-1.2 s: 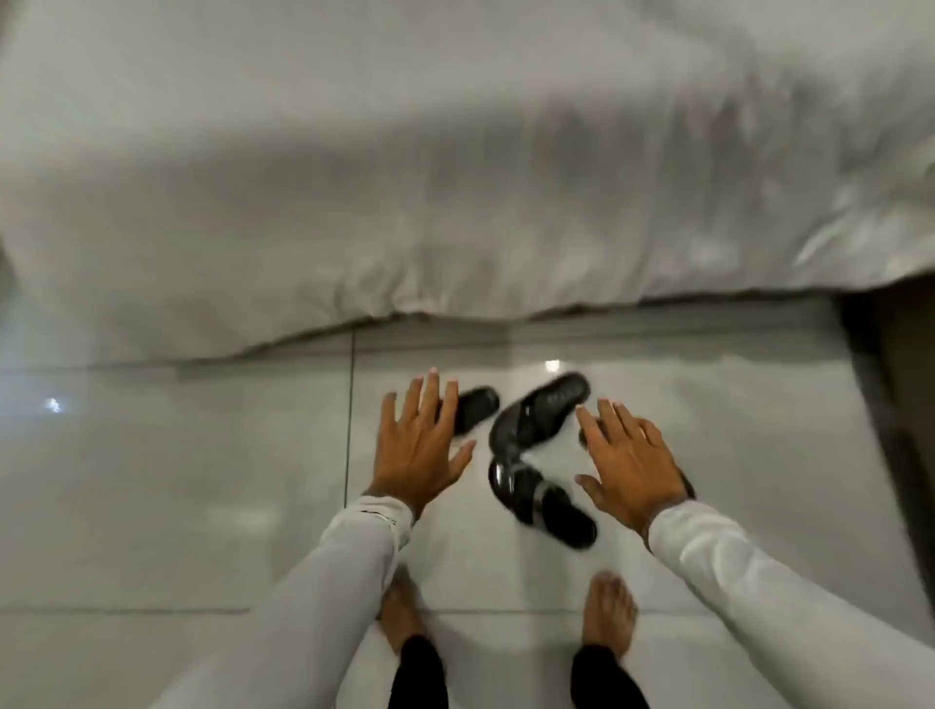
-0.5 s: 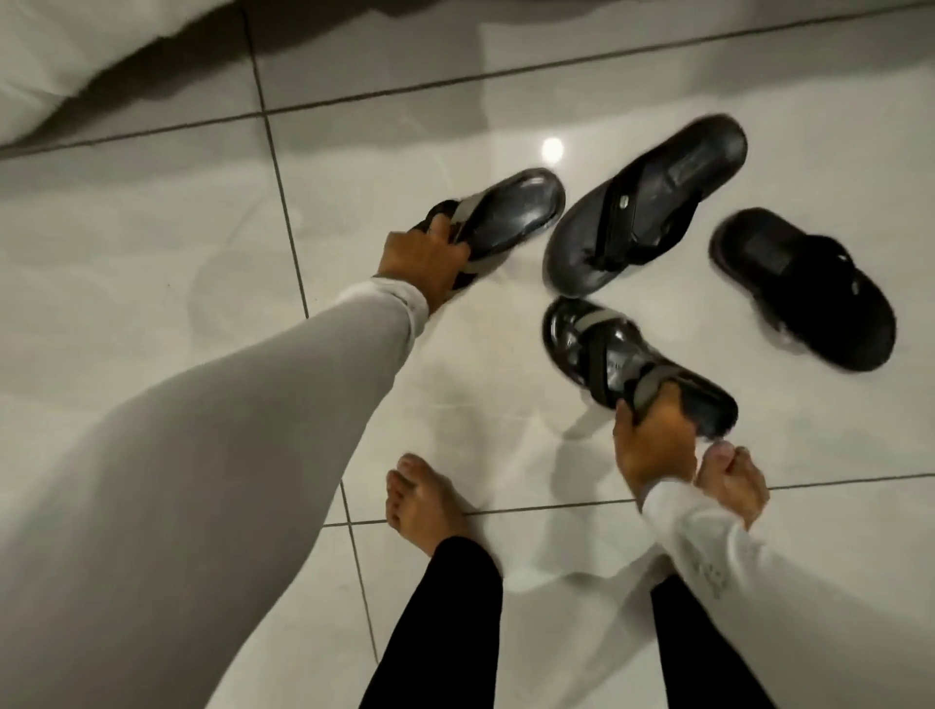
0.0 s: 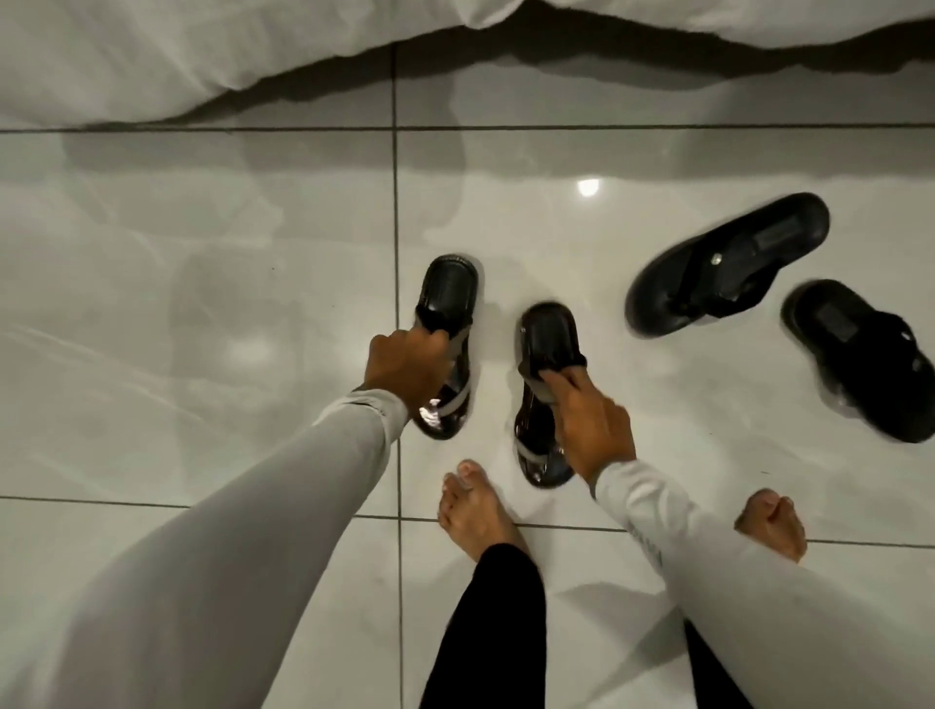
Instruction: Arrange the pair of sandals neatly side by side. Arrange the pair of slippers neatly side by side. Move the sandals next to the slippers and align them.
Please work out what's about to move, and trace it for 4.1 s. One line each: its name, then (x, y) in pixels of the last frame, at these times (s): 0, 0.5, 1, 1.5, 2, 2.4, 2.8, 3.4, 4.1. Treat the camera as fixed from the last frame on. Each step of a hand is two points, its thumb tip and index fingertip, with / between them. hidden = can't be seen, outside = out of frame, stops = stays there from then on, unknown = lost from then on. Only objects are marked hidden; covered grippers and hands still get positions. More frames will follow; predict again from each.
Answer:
black sandal with grey straps: (444, 345) (448, 346) (448, 346) (448, 346) (448, 346) (448, 346) (448, 346) (440, 337) (501, 245)
black sandal with grey straps: (546, 392) (509, 319) (509, 319) (509, 319) (509, 319) (509, 319) (509, 319) (499, 322) (564, 250)
black flip-flop slipper: (726, 265) (726, 265) (730, 260) (813, 283) (896, 241) (911, 229) (916, 241) stops
black flip-flop slipper: (865, 360) (865, 360) (863, 353) outside outside outside outside stops
left hand: (440, 356)/(430, 354) (510, 409)/(506, 402) (720, 311)/(758, 282) (878, 323)/(871, 296) outside outside (885, 353)/(870, 294) (446, 370)/(414, 312) (514, 271)/(488, 201)
right hand: (563, 416)/(544, 369) (734, 431)/(722, 387) (904, 401)/(884, 353) outside outside outside outside (530, 330)/(497, 306) (607, 257)/(586, 220)

